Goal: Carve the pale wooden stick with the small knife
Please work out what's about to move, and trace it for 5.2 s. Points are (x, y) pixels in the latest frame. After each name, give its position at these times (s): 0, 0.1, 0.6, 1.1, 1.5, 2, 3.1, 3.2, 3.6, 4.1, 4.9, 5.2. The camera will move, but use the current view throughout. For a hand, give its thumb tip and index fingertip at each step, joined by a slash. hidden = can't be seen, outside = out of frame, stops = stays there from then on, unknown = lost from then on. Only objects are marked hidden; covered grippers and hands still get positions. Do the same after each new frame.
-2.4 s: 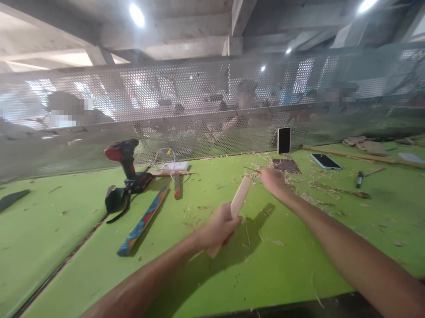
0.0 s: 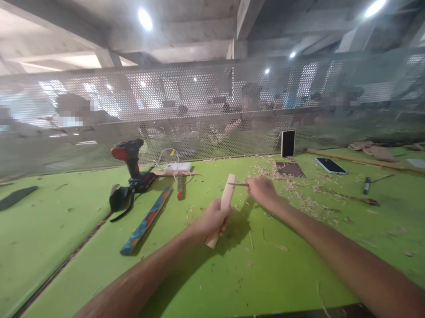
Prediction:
pale wooden stick: (224, 209) (224, 210) (224, 211) (224, 212) (223, 211) (226, 215) (225, 212) (225, 213) (225, 211) (225, 212) (240, 227) (227, 211)
small carving knife: (245, 185) (240, 189) (240, 189) (241, 188) (240, 187) (258, 172) (240, 189) (240, 188) (264, 170) (241, 188) (259, 177) (257, 173)
left hand: (233, 210)/(229, 211) (236, 210)/(230, 212) (242, 212)/(230, 214) (241, 213)/(229, 214) (241, 211)/(227, 212) (242, 220)/(231, 218) (235, 214)/(228, 213) (234, 214)/(227, 213) (243, 213)/(229, 216) (246, 212)/(230, 217) (254, 230)/(239, 231) (242, 215)/(231, 214)
right hand: (250, 184)/(246, 191) (247, 186)/(243, 193) (246, 185)/(244, 191) (248, 185)/(246, 191) (247, 184)/(243, 190) (262, 174)/(261, 179) (246, 186)/(244, 191) (247, 187)/(244, 191) (263, 172)/(264, 178) (247, 186)/(242, 191) (258, 177)/(259, 182) (257, 174)/(255, 182)

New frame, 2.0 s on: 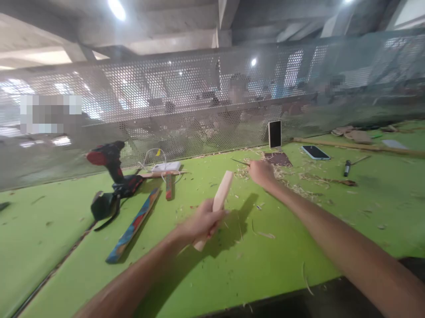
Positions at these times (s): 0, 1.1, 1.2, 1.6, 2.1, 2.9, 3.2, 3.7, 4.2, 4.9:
pale wooden stick: (216, 209) (215, 207) (215, 207) (214, 206) (214, 207) (229, 220) (216, 206) (217, 206) (224, 208) (218, 206)
small carving knife: (248, 164) (230, 182) (231, 182) (253, 161) (232, 181) (249, 169) (246, 165) (233, 180) (257, 162) (234, 177)
left hand: (232, 213)/(221, 212) (225, 208)/(219, 208) (224, 208)/(218, 208) (231, 206)/(218, 210) (234, 205)/(219, 212) (242, 221)/(229, 223) (231, 208)/(221, 208) (229, 207)/(221, 207) (236, 213)/(226, 213) (229, 206)/(222, 207)
right hand: (251, 166)/(250, 170) (236, 179)/(235, 184) (237, 180)/(235, 184) (252, 164)/(253, 169) (237, 179)/(233, 184) (247, 169)/(249, 174) (246, 166)/(245, 174) (239, 176)/(238, 183) (254, 165)/(255, 170) (240, 176)/(238, 183)

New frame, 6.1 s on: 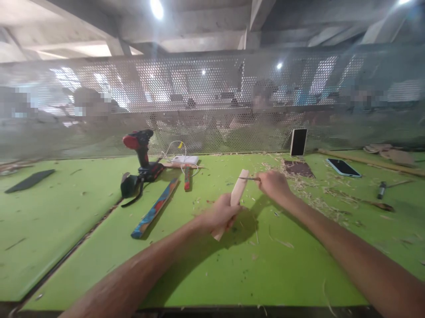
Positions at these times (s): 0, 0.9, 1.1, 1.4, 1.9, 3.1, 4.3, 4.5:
pale wooden stick: (233, 204) (232, 206) (232, 206) (231, 205) (248, 220) (232, 205) stops
small carving knife: (256, 178) (246, 186) (246, 187) (245, 185) (282, 173) (251, 183) stops
left hand: (243, 208)/(236, 208) (240, 211)/(236, 211) (239, 210)/(235, 211) (239, 209)/(234, 210) (249, 223)/(244, 221) (240, 210)/(236, 210) (245, 212)/(236, 210) (244, 212)/(235, 211)
right hand: (260, 178)/(256, 185) (253, 184)/(250, 190) (254, 184)/(252, 190) (254, 185)/(252, 189) (278, 175)/(276, 180) (258, 181)/(254, 188) stops

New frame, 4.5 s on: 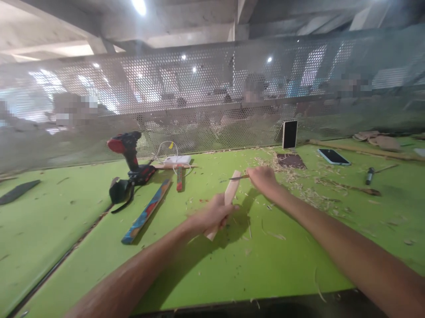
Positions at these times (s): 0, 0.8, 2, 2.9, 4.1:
pale wooden stick: (226, 204) (226, 202) (231, 211) (226, 204) (226, 205)
small carving knife: (245, 177) (249, 173) (255, 171) (246, 177) (259, 166)
right hand: (250, 174)/(248, 181) (253, 173)/(250, 180) (262, 174)/(259, 179) (251, 178)/(249, 183) (260, 169)/(258, 174)

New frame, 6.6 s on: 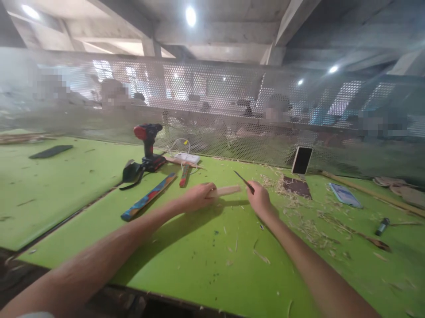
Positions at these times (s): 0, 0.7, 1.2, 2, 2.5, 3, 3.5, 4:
small carving knife: (248, 185) (246, 188) (247, 184) (241, 182) (226, 188) stops
left hand: (211, 199)/(213, 195) (218, 201)/(217, 198) (213, 193)/(214, 193) (223, 189)/(220, 196) stops
right hand: (246, 187)/(241, 184) (242, 187)/(242, 191) (243, 185)/(240, 180) (238, 185)/(236, 191) (226, 191)/(221, 197) (224, 194)/(220, 192) stops

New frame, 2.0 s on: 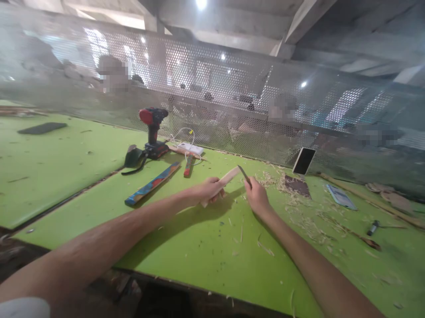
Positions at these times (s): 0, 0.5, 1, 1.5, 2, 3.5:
small carving knife: (246, 178) (231, 183) (229, 185) (230, 185) stops
right hand: (243, 180)/(240, 186) (231, 185)/(225, 190) (230, 188)/(224, 186) stops

